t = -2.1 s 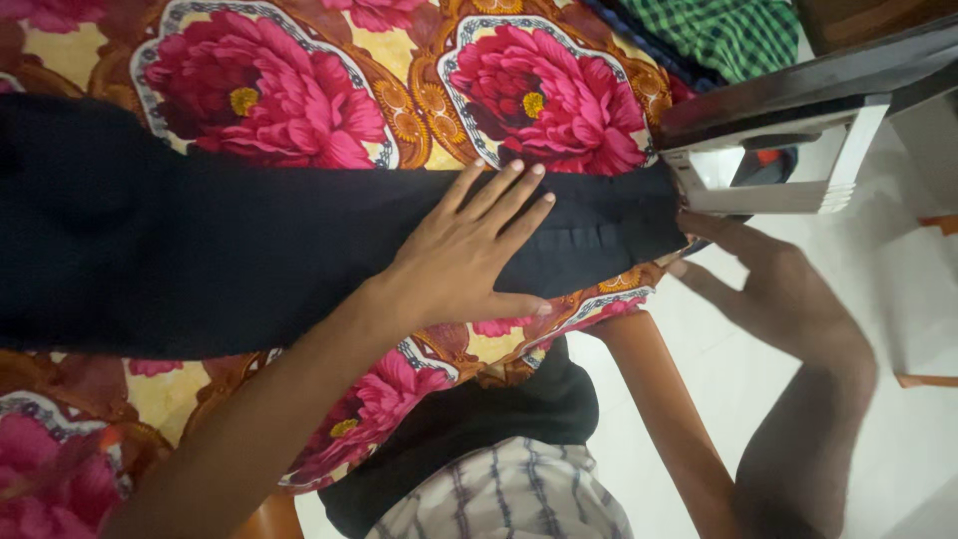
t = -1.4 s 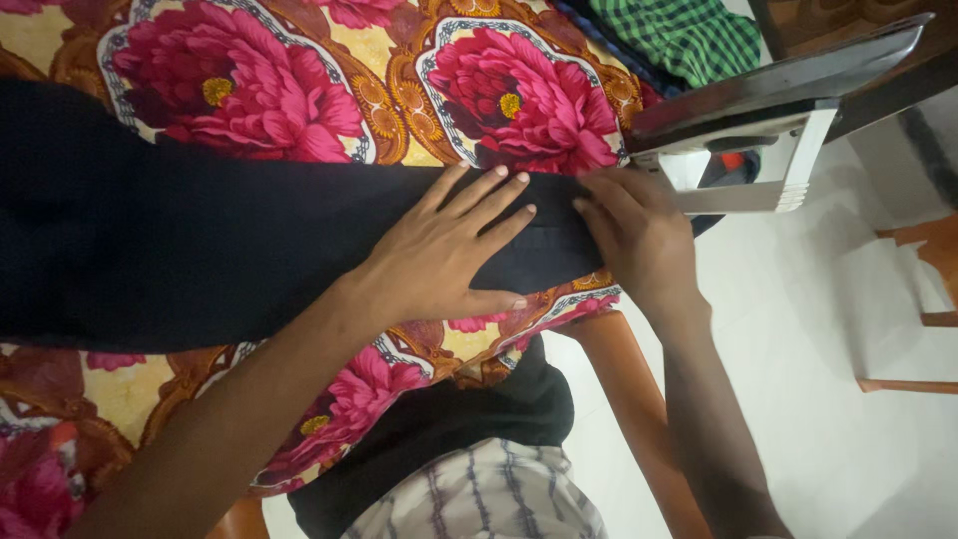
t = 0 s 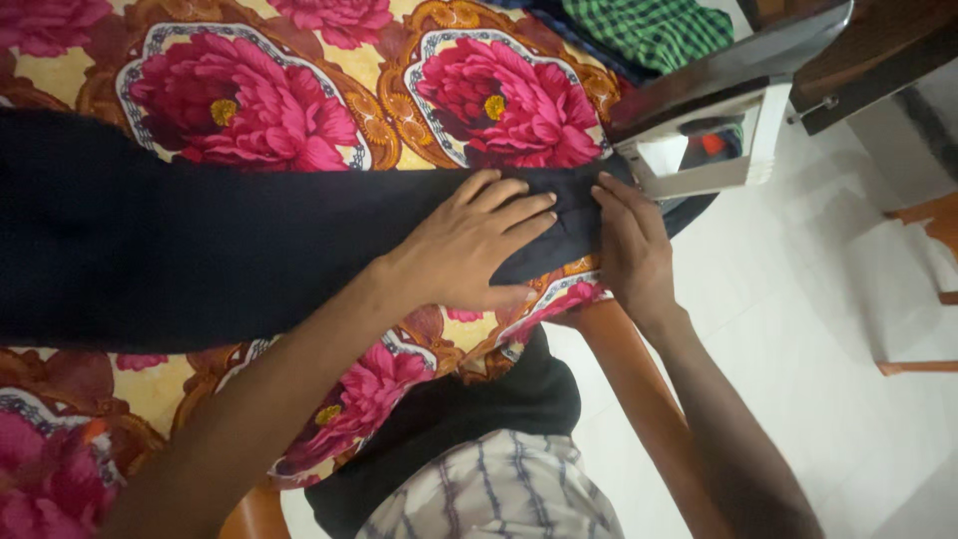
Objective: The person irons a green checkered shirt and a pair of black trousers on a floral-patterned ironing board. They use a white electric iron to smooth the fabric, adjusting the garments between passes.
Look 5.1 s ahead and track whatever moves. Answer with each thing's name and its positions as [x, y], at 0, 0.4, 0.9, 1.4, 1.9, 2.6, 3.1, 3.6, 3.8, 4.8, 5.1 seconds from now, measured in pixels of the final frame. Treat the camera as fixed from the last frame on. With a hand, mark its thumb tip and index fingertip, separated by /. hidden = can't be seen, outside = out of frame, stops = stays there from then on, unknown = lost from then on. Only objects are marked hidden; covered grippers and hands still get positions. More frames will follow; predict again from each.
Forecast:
white electric iron: [718, 117] [718, 117] [700, 84] [568, 189] [279, 306] [161, 338] [89, 335] outside [25, 392] [117, 314] [132, 284]
left hand: [521, 298]/[547, 215] [522, 298]/[548, 213] [517, 312]/[532, 218] [289, 283]/[245, 181] [260, 314]/[180, 189] [88, 203]/[47, 164] [86, 185]/[67, 161] [101, 195]/[72, 189] [82, 196]/[53, 187] [58, 187]/[66, 181] [58, 198]/[61, 183]
right hand: [607, 216]/[600, 191] [671, 192]/[704, 184] [707, 130]/[724, 122] [610, 178]/[641, 131] [351, 265]/[364, 201] [250, 290]/[263, 209] [171, 280]/[198, 213] [107, 329]/[121, 262] [153, 328]/[167, 266] [192, 244]/[232, 193] [181, 212]/[230, 173]

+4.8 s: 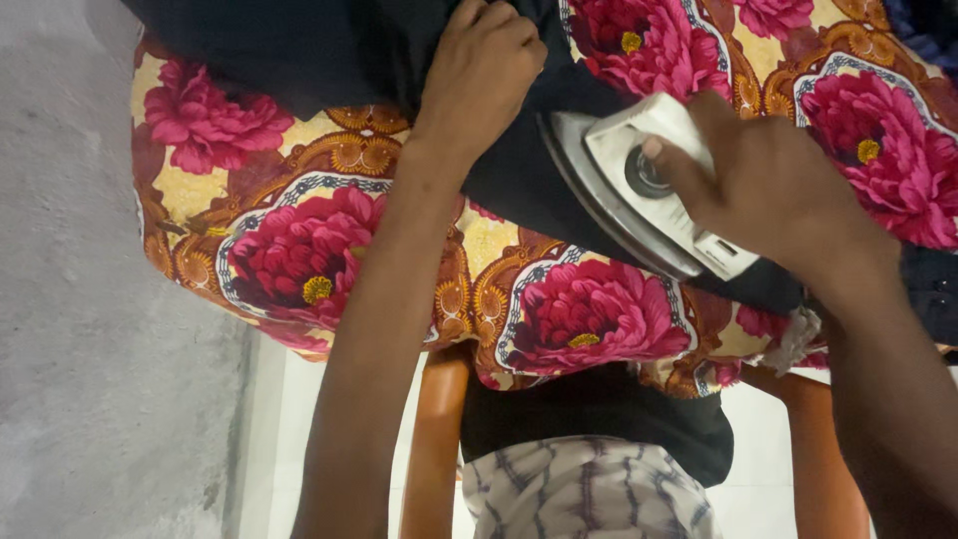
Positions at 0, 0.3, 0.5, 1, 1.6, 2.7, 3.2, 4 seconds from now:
white electric iron: [647, 186] [641, 166] [647, 164] [699, 188] [764, 217] [821, 258] [837, 254] [790, 274]
left hand: [526, 62]/[529, 60] [530, 71]/[533, 60] [541, 75]/[546, 65] [558, 88]/[568, 77] [658, 198]/[681, 102] [654, 244]/[692, 157] [665, 241]/[701, 165] [844, 260]/[811, 218]
right hand: [656, 157]/[698, 130] [649, 126]/[698, 113] [651, 118]/[699, 106] [711, 149]/[765, 141] [789, 210]/[832, 163] [811, 306]/[859, 248] [802, 293]/[869, 239] [924, 269]/[950, 248]

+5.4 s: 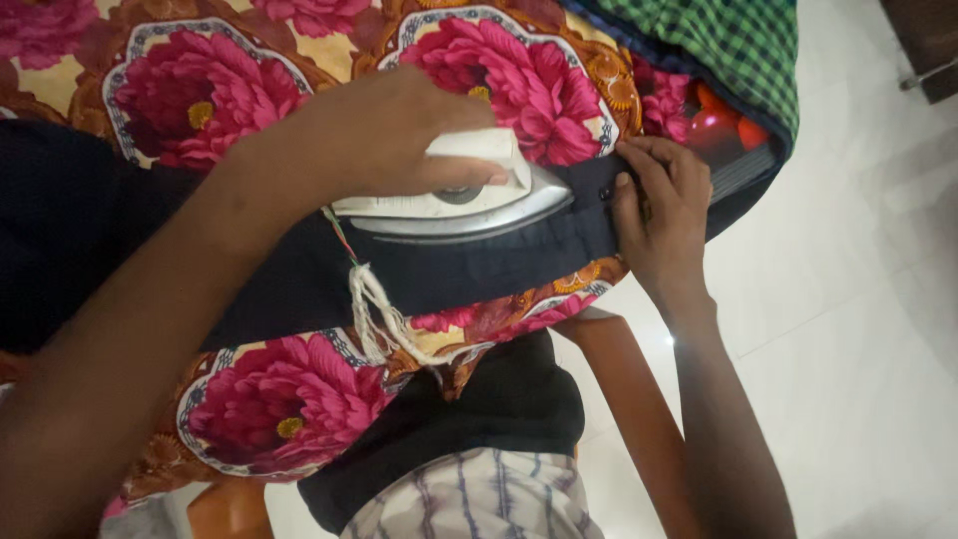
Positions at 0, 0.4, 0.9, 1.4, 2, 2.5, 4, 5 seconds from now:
white electric iron: [446, 192] [415, 191] [456, 183] [438, 174] [395, 248] [423, 231] [480, 275] [525, 221]
left hand: [488, 178]/[475, 138] [440, 187]/[429, 149] [498, 185]/[475, 137] [478, 157]/[453, 109] [406, 245]/[369, 201] [465, 224]/[431, 171] [513, 202]/[502, 201] [560, 140]/[538, 134]
right hand: [625, 178]/[623, 148] [627, 183]/[612, 156] [628, 187]/[608, 164] [624, 180]/[603, 159] [636, 179]/[618, 159] [615, 225]/[623, 159] [617, 226]/[627, 155] [604, 225]/[613, 159]

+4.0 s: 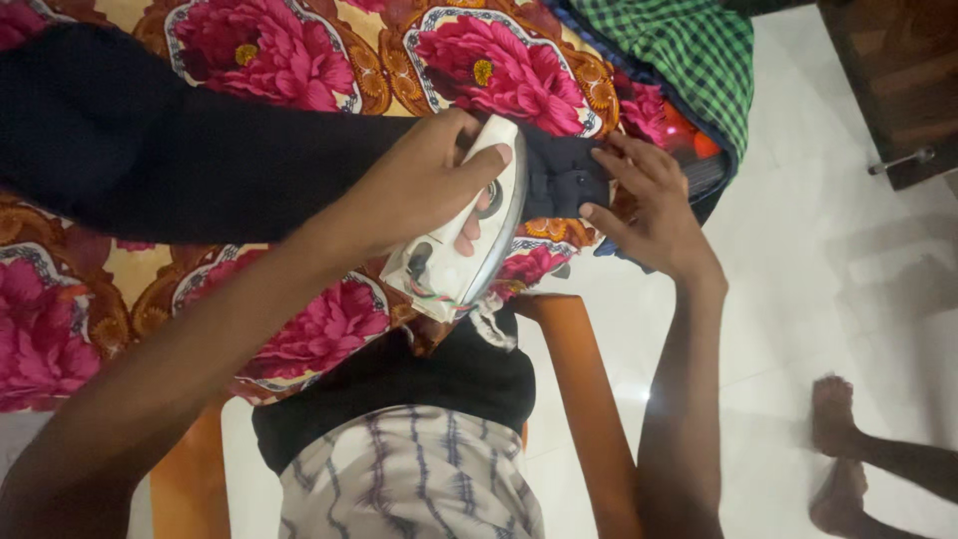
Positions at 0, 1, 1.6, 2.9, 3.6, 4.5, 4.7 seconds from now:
white electric iron: [467, 222] [509, 192] [490, 195] [523, 150] [623, 131] [708, 153] [740, 107]
left hand: [500, 157]/[491, 165] [542, 124]/[526, 123] [517, 123]/[510, 133] [556, 71]/[547, 86] [670, 108]/[665, 82] [547, 293]/[553, 223] [535, 283]/[553, 232]
right hand: [586, 214]/[598, 157] [575, 214]/[586, 159] [574, 207]/[585, 152] [578, 221]/[597, 142] [645, 155]/[654, 109] [747, 134]/[751, 139] [805, 90]/[799, 116]

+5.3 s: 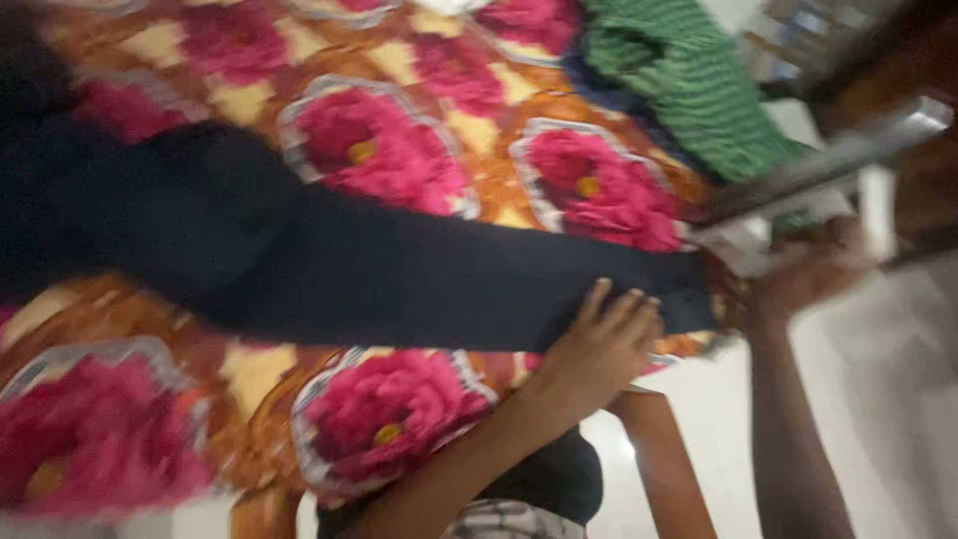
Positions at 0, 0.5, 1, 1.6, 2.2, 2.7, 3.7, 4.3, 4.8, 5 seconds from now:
white electric iron: [808, 195] [729, 222] stops
black garment: [262, 240] [262, 240] [262, 240] [233, 234] [369, 236] [414, 154] [350, 151] [354, 168] [383, 165] [375, 103]
left hand: [641, 358]/[652, 318] [623, 334]/[627, 317] [385, 265]/[369, 243] [205, 217]/[179, 220] [461, 276]/[453, 252] [318, 234]/[256, 202] outside/[164, 56] [185, 91]/[184, 88] [250, 214]/[223, 171] unknown
right hand: [833, 228]/[851, 218] [692, 253]/[711, 234] [648, 255]/[666, 223] [533, 254]/[535, 208] [522, 224]/[521, 214] [512, 96]/[504, 70] [373, 162]/[365, 113] [414, 138]/[406, 123] [493, 89]/[486, 91] [510, 22]/[500, 30]

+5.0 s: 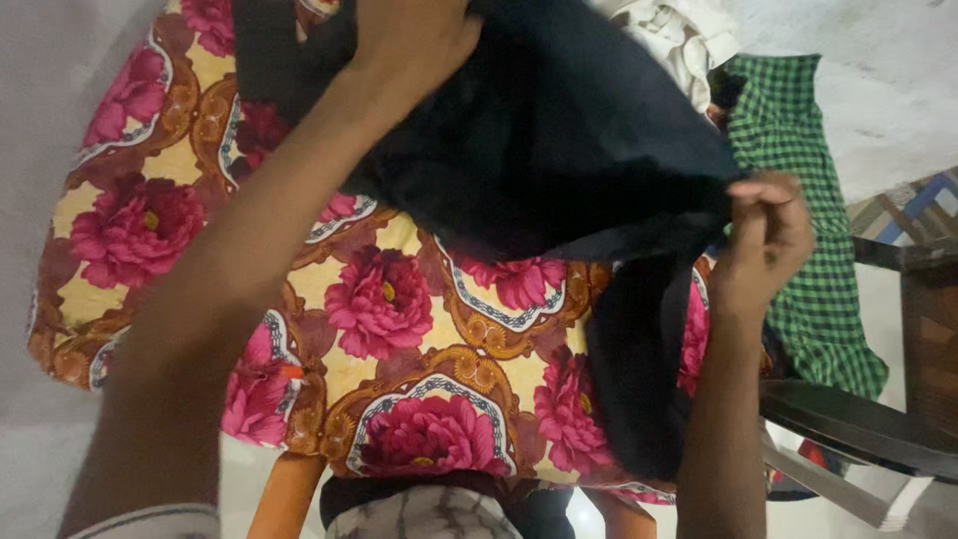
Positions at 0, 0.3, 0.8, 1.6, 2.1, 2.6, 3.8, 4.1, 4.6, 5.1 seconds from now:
black garment: [557, 157] [572, 199] [490, 215] [482, 216] [501, 287] [500, 315] [495, 336] [501, 322] stops
right hand: [747, 192]/[734, 195] [734, 243]/[727, 244] [604, 302]/[604, 289] [538, 327]/[528, 314] [509, 378]/[522, 361] [448, 409]/[471, 384] [497, 491]/[500, 460] [469, 458]/[493, 386] [492, 451]/[534, 374] [537, 475]/[576, 420]

